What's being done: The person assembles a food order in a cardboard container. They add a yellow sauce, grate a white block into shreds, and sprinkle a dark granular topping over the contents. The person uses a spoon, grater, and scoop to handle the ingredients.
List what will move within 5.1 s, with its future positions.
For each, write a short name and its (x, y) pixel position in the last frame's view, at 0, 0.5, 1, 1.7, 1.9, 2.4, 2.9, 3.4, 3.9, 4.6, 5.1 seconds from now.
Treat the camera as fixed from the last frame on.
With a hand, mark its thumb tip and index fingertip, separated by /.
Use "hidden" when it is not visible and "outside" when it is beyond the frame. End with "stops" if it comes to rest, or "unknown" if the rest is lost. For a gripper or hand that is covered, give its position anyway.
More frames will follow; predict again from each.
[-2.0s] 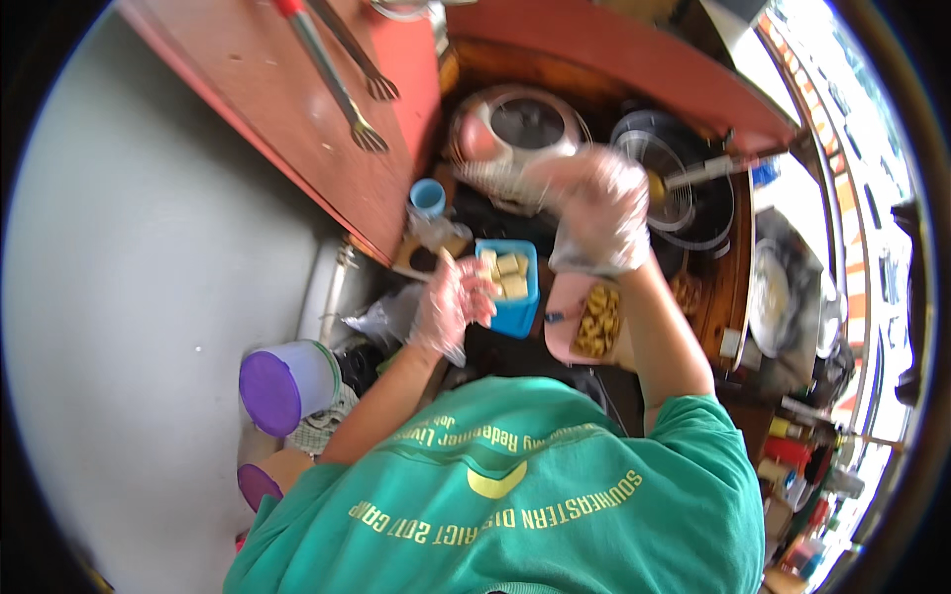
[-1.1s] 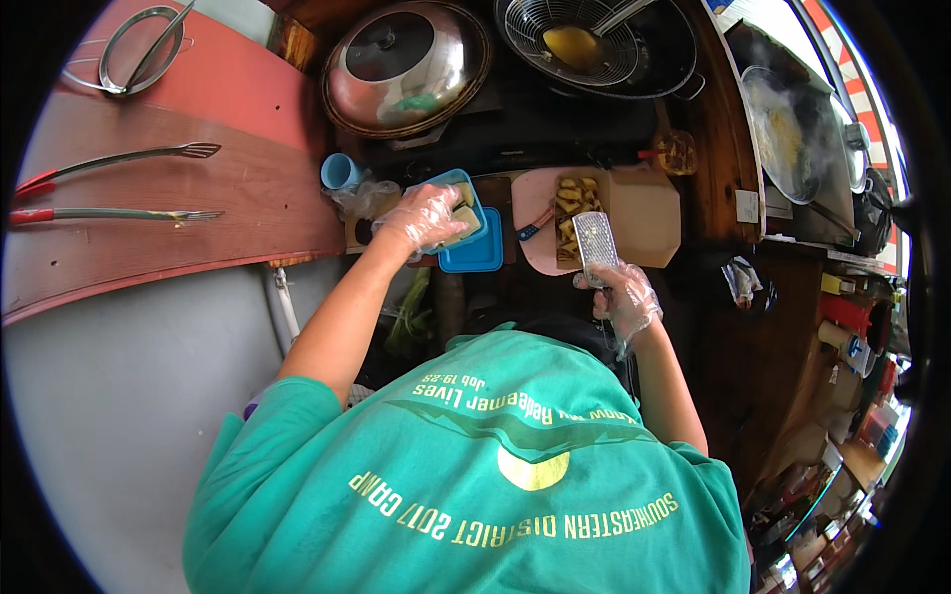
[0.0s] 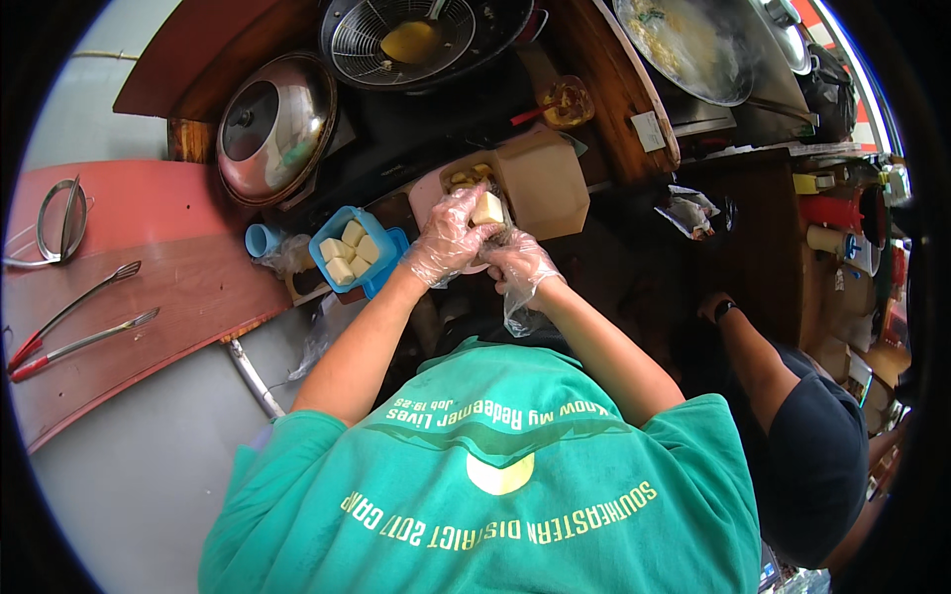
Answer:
metal hand grater: (499, 220) (493, 222) (493, 211) (493, 211) (494, 214) (481, 242) (487, 229) (484, 226) (471, 208) (480, 193) (478, 201)
white cheese block: (487, 209) (489, 210) (486, 210) (483, 225) (484, 214) (470, 204) (477, 220) (481, 223) (463, 180) (471, 176) (444, 181)
left hand: (493, 229)/(484, 182) (486, 226)/(486, 181) (488, 219)/(484, 186) (482, 237)/(479, 206) (486, 221)/(481, 189) (477, 211)/(468, 189) (483, 226)/(477, 202) (485, 234)/(481, 210) (465, 179)/(460, 163) (479, 178)/(475, 162) (458, 185)/(441, 155)
right hand: (481, 250)/(483, 252) (469, 258)/(475, 251) (467, 253)/(473, 240) (467, 257)/(474, 251) (466, 262)/(475, 257) (470, 287)/(475, 279) (465, 276)/(471, 272) (468, 266)/(473, 259) (461, 254)/(462, 246) (461, 237)/(469, 228) (469, 247)/(471, 240)

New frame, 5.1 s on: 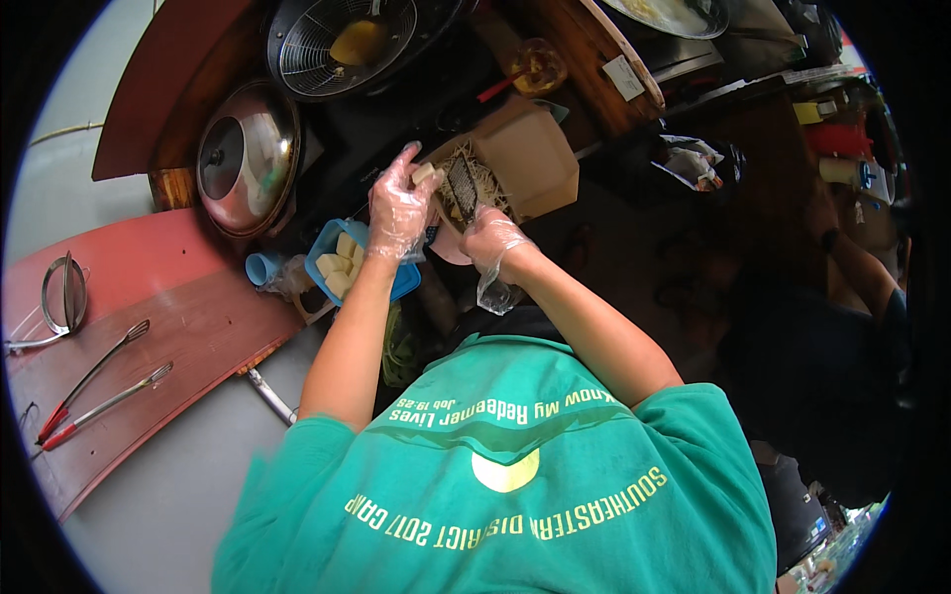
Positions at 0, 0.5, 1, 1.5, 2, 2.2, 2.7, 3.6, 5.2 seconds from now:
metal hand grater: (462, 189) (463, 196) (491, 175) (495, 181) (500, 182) (501, 185) (466, 189) (468, 191) (462, 186)
white cheese block: (423, 175) (430, 208) hidden hidden hidden hidden (461, 208) (460, 196) (438, 166)
left hand: (439, 176)/(416, 149) (441, 214)/(426, 189) (485, 258)/(484, 205) (478, 252)/(472, 199) (482, 243)/(467, 190) (476, 241)/(469, 194) (469, 213)/(451, 193) (457, 194)/(452, 177) (443, 159)/(439, 154)
right hand: (461, 238)/(464, 230) (472, 247)/(473, 240) (504, 234)/(500, 223) (505, 239)/(502, 224) (509, 239)/(502, 222) (507, 243)/(505, 224) (459, 253)/(467, 238) (454, 245)/(467, 243) (465, 238)/(471, 229)

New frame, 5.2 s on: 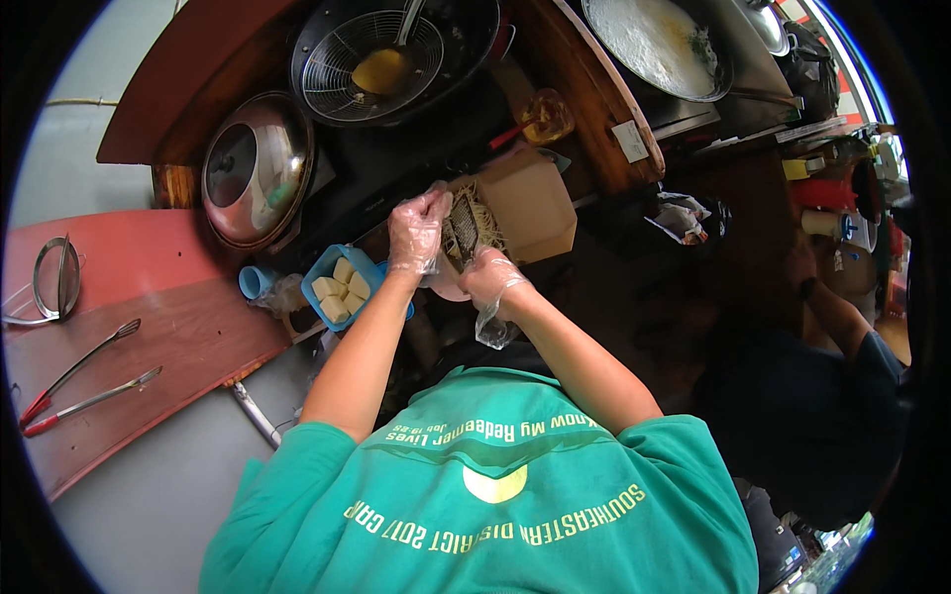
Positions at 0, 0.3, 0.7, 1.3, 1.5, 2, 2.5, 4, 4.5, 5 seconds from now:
metal hand grater: (464, 226) (468, 219) (469, 218) (471, 254) (464, 259) (483, 268) (488, 258) (453, 231) (464, 243) (470, 272)
left hand: (448, 198)/(444, 191) (469, 208)/(463, 196) (469, 190)/(461, 183) (467, 253)/(463, 244) (467, 268)/(463, 256) (480, 245)/(476, 239) (492, 266)/(486, 266) (447, 202)/(430, 202) (440, 213)/(436, 210) (459, 285)/(485, 264)
right hand: (462, 276)/(468, 268) (453, 262)/(467, 252) (459, 256)/(470, 249) (468, 306)/(468, 295) (455, 316)/(460, 299) (472, 316)/(474, 302) (478, 307)/(481, 304) (456, 284)/(457, 268) (486, 300)/(486, 287) (508, 281)/(507, 280)

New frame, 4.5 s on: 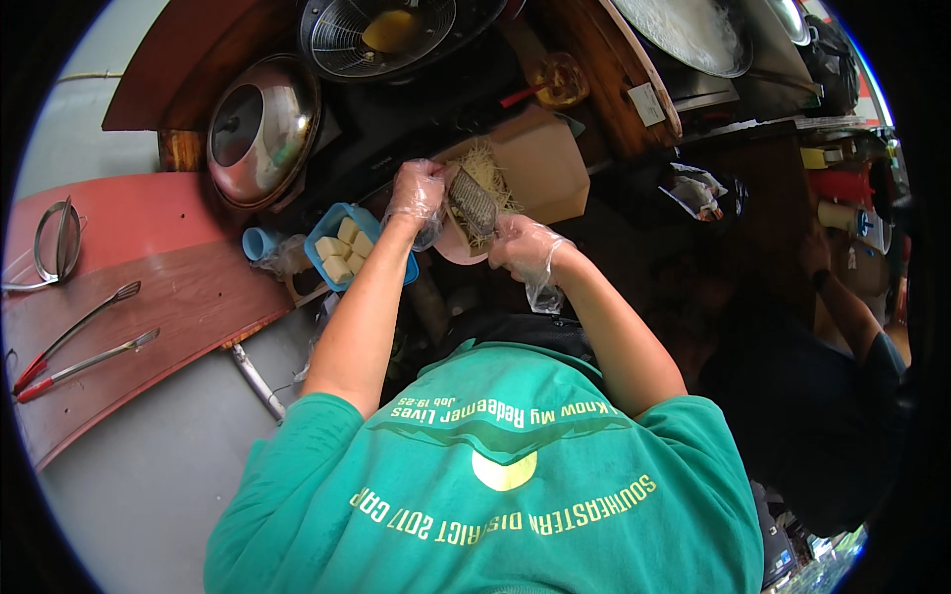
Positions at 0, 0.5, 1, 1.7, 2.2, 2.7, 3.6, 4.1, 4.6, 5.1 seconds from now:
metal hand grater: (473, 203) (478, 234) (485, 234) (495, 242) (495, 244) (493, 237) (489, 225) (475, 208) (482, 208) (495, 212)
left hand: (449, 175)/(445, 172) (466, 247)/(494, 226) (450, 241)/(469, 222) (474, 193)/(468, 187) (459, 211)/(455, 207) (489, 192)/(486, 186) (476, 260)/(499, 219) (490, 254)/(509, 209) (478, 225)/(493, 180) (461, 226)/(468, 174)
right hand: (493, 262)/(493, 249) (517, 244)/(516, 244) (526, 242)/(528, 243) (543, 258)/(543, 259) (540, 262)/(541, 262) unknown

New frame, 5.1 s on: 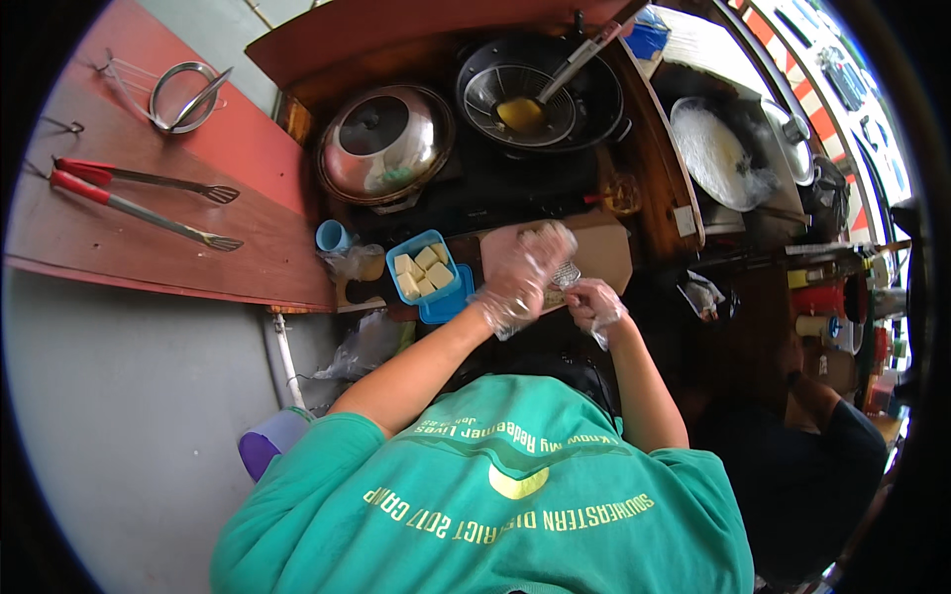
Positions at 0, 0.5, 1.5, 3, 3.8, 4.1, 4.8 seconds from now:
metal hand grater: (562, 276) (517, 245) (168, 157) stops
red bowl with cheese shreds: hidden hidden (886, 308) (897, 333) (863, 330) (816, 286) (664, 273)
left hand: (535, 279)/(558, 239) (487, 242)/(494, 233) (356, 156)/(353, 151) (842, 301)/(842, 298) (767, 314)/(767, 312) (703, 287)/(705, 283) (534, 216)/(534, 211)
right hand: (567, 289)/(578, 300) (588, 252)/(542, 272) (617, 310)/(590, 340) (823, 365)/(812, 356) (789, 330)/(778, 307) (730, 292)/(716, 276) (646, 289)/(636, 283)

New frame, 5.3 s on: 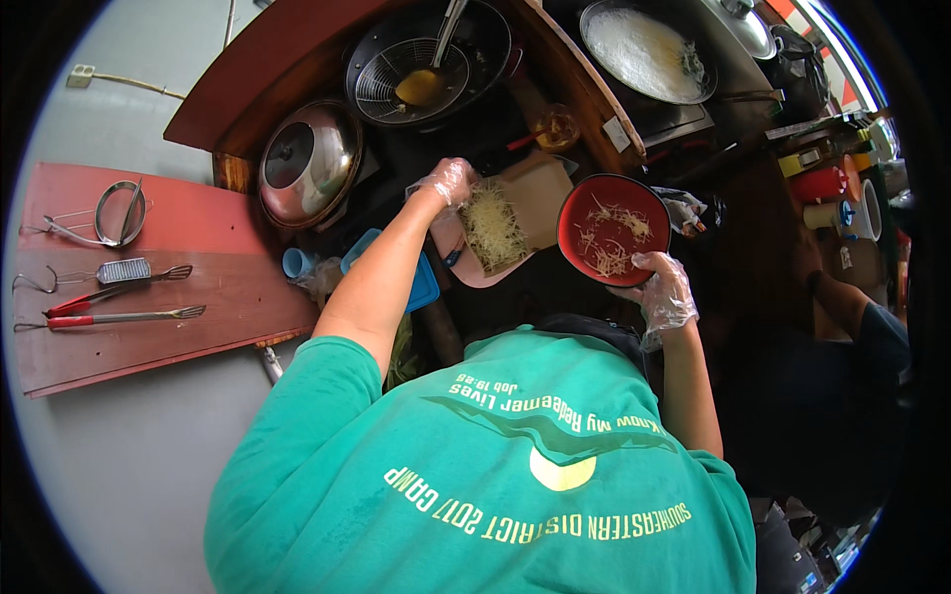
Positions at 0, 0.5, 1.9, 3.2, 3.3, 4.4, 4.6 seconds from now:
red bowl with cheese shreds: (614, 230) (627, 243) (622, 255) (893, 219) (893, 220) (856, 250) (849, 248)
round orange lid: (851, 178) (851, 178) (851, 178) (851, 178) (854, 181) (862, 184) (876, 173)
left hand: (463, 191)/(475, 182) (456, 193)/(466, 182) (484, 217)/(492, 208) (860, 173)/(863, 157) (864, 184)/(872, 167) (865, 189)/(888, 175) unknown
right hand: (644, 257)/(630, 243) (650, 267)/(639, 254) (647, 270)/(637, 262) (842, 255)/(843, 245) (835, 258)/(838, 249) (788, 273)/(788, 262) (779, 267)/(780, 257)

